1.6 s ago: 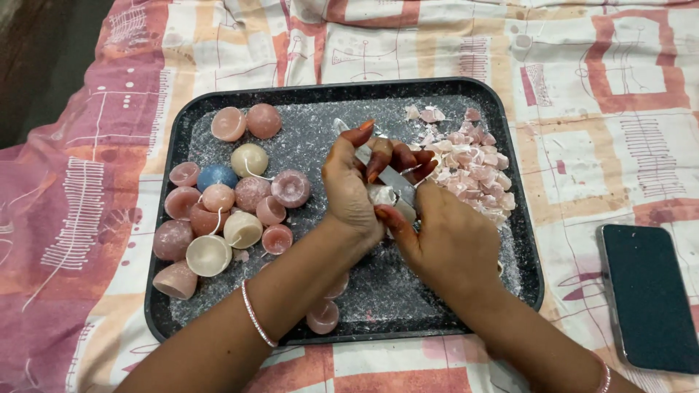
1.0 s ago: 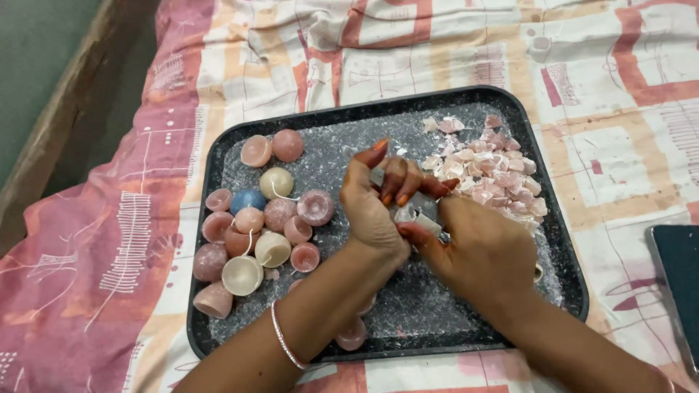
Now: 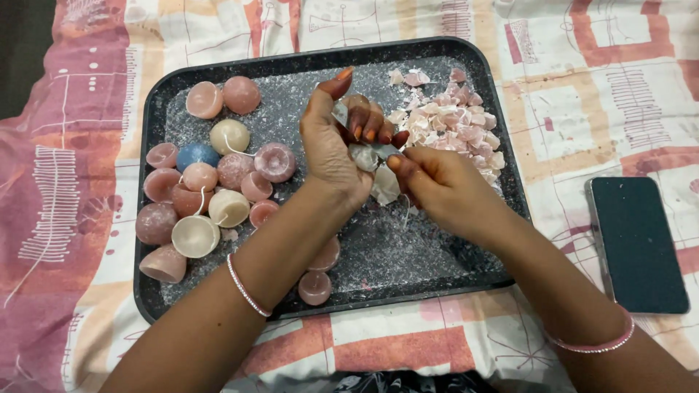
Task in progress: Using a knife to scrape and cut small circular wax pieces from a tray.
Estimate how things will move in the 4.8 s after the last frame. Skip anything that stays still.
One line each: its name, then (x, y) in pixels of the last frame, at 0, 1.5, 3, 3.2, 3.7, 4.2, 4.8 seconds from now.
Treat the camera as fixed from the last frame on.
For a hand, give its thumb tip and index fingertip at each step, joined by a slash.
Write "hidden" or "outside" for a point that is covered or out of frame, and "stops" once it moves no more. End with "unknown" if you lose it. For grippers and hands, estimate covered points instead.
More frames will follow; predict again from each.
table knife with cream handle: (384, 152) (381, 163) (387, 125) (391, 114) (399, 119) (391, 114) (402, 109)
small white wax fragment: (364, 157) (363, 159) (373, 137) (373, 132) (380, 141) (389, 134) hidden
left hand: (339, 73)/(342, 128) (325, 74)/(336, 131) (352, 67)/(386, 85) (337, 66)/(390, 79) (363, 66)/(434, 99) (341, 65)/(428, 94) (420, 93)/(440, 91)
right hand: (394, 161)/(406, 192) (388, 178)/(390, 194) (400, 158)/(400, 181) (403, 152)/(402, 179) (395, 159)/(393, 154) (397, 157)/(404, 162) (402, 149)/(417, 145)

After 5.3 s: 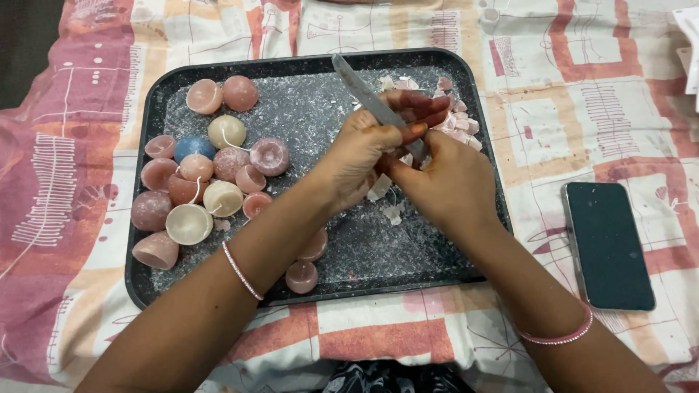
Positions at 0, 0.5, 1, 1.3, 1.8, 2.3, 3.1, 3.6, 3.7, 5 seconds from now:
table knife with cream handle: (391, 120) (394, 132) (388, 120) (378, 122) (388, 110) (386, 127) (376, 129) (370, 121) (368, 122) (395, 110)
small white wax fragment: hidden (381, 144) (387, 146) (390, 147) (395, 149) (381, 157) (381, 156) (374, 164) (373, 162) hidden
left hand: (409, 135)/(429, 101) (394, 97)/(417, 102) (416, 138)/(440, 69) (418, 139)/(442, 86) (413, 105)/(445, 101) (366, 76)/(389, 143) (364, 82)/(379, 137) (363, 83)/(366, 140) (360, 84)/(367, 139) (428, 136)/(459, 111)
right hand: (383, 161)/(412, 160) (371, 163)/(408, 168) (382, 163)/(412, 156) (376, 172)/(408, 159) (383, 161)/(406, 149) (369, 173)/(404, 163) (372, 162)/(389, 146) (369, 171)/(386, 161) (368, 170)/(387, 156) (393, 156)/(415, 149)

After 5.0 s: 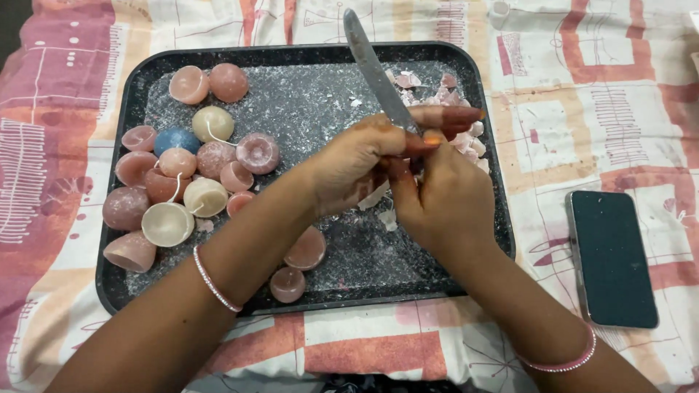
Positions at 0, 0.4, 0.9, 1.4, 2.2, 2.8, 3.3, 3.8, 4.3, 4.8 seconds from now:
table knife with cream handle: (399, 112) (396, 107) (392, 108) (392, 113) (386, 118) (384, 127) (387, 127) (387, 117) (375, 125) (389, 126)
left hand: (435, 145)/(468, 117) (435, 141)/(447, 108) (433, 129)/(457, 109) (428, 124)/(449, 107) (423, 133)/(438, 88) (424, 149)/(447, 112) (429, 138)/(450, 118) (428, 147)/(450, 109) (419, 147)/(442, 110) (418, 149)/(432, 107)
right hand: (394, 161)/(418, 155) (395, 165)/(416, 157) (397, 164)/(421, 159) (388, 166)/(418, 155) (379, 169)/(416, 169) (382, 172)/(411, 170) (377, 168)/(419, 176) (384, 169)/(408, 161) (382, 169)/(404, 173) (383, 168)/(403, 161)

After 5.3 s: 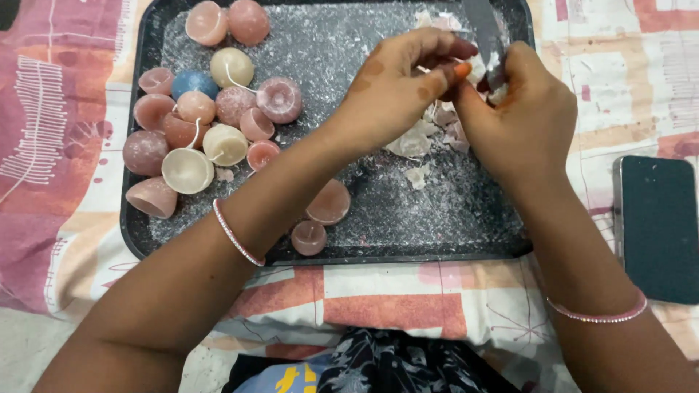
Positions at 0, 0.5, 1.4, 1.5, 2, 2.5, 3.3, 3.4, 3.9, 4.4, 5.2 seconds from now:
table knife with cream handle: (489, 46) (494, 39) (484, 11) (479, 12) (480, 3) (481, 15) (492, 24) (491, 26) (474, 15) (469, 18) (493, 19)
small white wax fragment: (476, 69) (469, 51) (479, 51) (474, 51) (479, 49) (478, 47) (482, 56) (481, 59) (480, 68) (480, 58) (470, 38)
left hand: (458, 70)/(470, 50) (448, 47)/(463, 29) (439, 49)/(477, 34) (437, 34)/(472, 38) (476, 58)/(478, 31) (475, 57)/(490, 50) (492, 62)/(498, 65) (489, 66)/(490, 70) (470, 91)/(479, 76) (493, 75)/(500, 50) (473, 50)/(441, 52)
right hand: (466, 81)/(495, 94) (450, 68)/(484, 69) (453, 53)/(501, 84) (450, 61)/(504, 83) (479, 63)/(505, 69) (472, 61)/(501, 78) (479, 69)/(498, 80) (474, 65)/(496, 87) (459, 75)/(491, 78) (476, 73)/(502, 46) (486, 46)/(521, 82)

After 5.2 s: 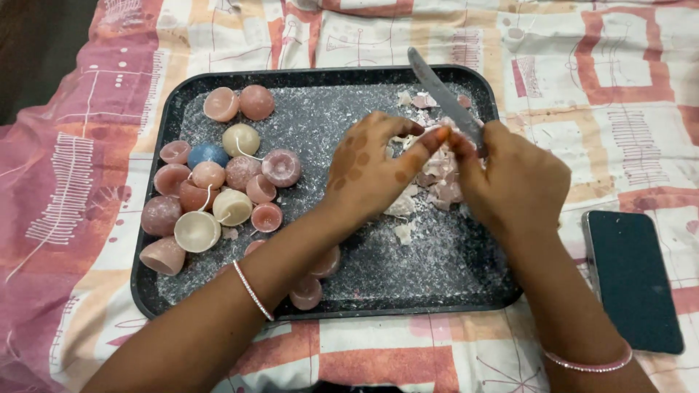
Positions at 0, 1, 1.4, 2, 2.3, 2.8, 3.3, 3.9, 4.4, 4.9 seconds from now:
table knife with cream handle: (457, 112) (501, 107) (471, 266) (441, 227) (446, 236) (420, 239) (466, 226) (462, 202) (410, 204) (407, 200)
large off-white wax piece: (401, 204) (391, 133) (368, 133) (367, 132) (367, 132) (362, 148) (365, 138) (384, 176) (389, 186) (394, 187)
left hand: (442, 139)/(416, 137) (385, 152)/(385, 127) (373, 145)/(361, 121) (369, 143)/(368, 114) (366, 138)/(368, 114) (356, 162)/(360, 133) (359, 151)/(352, 137) (379, 189)/(370, 167) (382, 201)/(379, 172) (386, 205)/(386, 168)
right hand: (453, 134)/(487, 160) (520, 133)/(518, 135) (514, 271)/(503, 273) (474, 245)/(471, 246) (469, 258)/(474, 252) (446, 278)/(452, 251) (502, 260)/(506, 238) (472, 265)/(479, 222) (421, 257)/(429, 224) (419, 261)/(425, 220)

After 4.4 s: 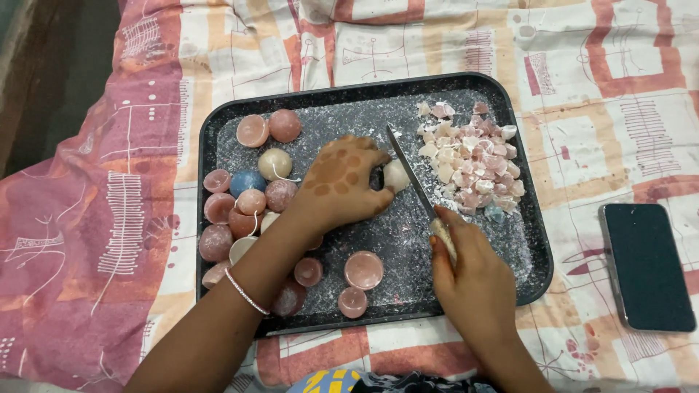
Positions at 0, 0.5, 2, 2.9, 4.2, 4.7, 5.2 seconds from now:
table knife with cream handle: (419, 191) (416, 187) (398, 202) (389, 211) (382, 210) stops
large off-white wax piece: (396, 176) (401, 178) (383, 190) stops
left hand: (391, 190)/(386, 161) (395, 195)/(392, 158) (441, 108)/(382, 97) (443, 124)/(381, 102) (423, 122)/(384, 107) (428, 119)/(387, 94) (428, 116)/(386, 101)
right hand: (434, 242)/(439, 210) (432, 246)/(436, 206) (409, 245)/(426, 234) (401, 257)/(419, 259) (393, 251)/(414, 259) (392, 248)/(412, 258) (390, 243)/(411, 251)

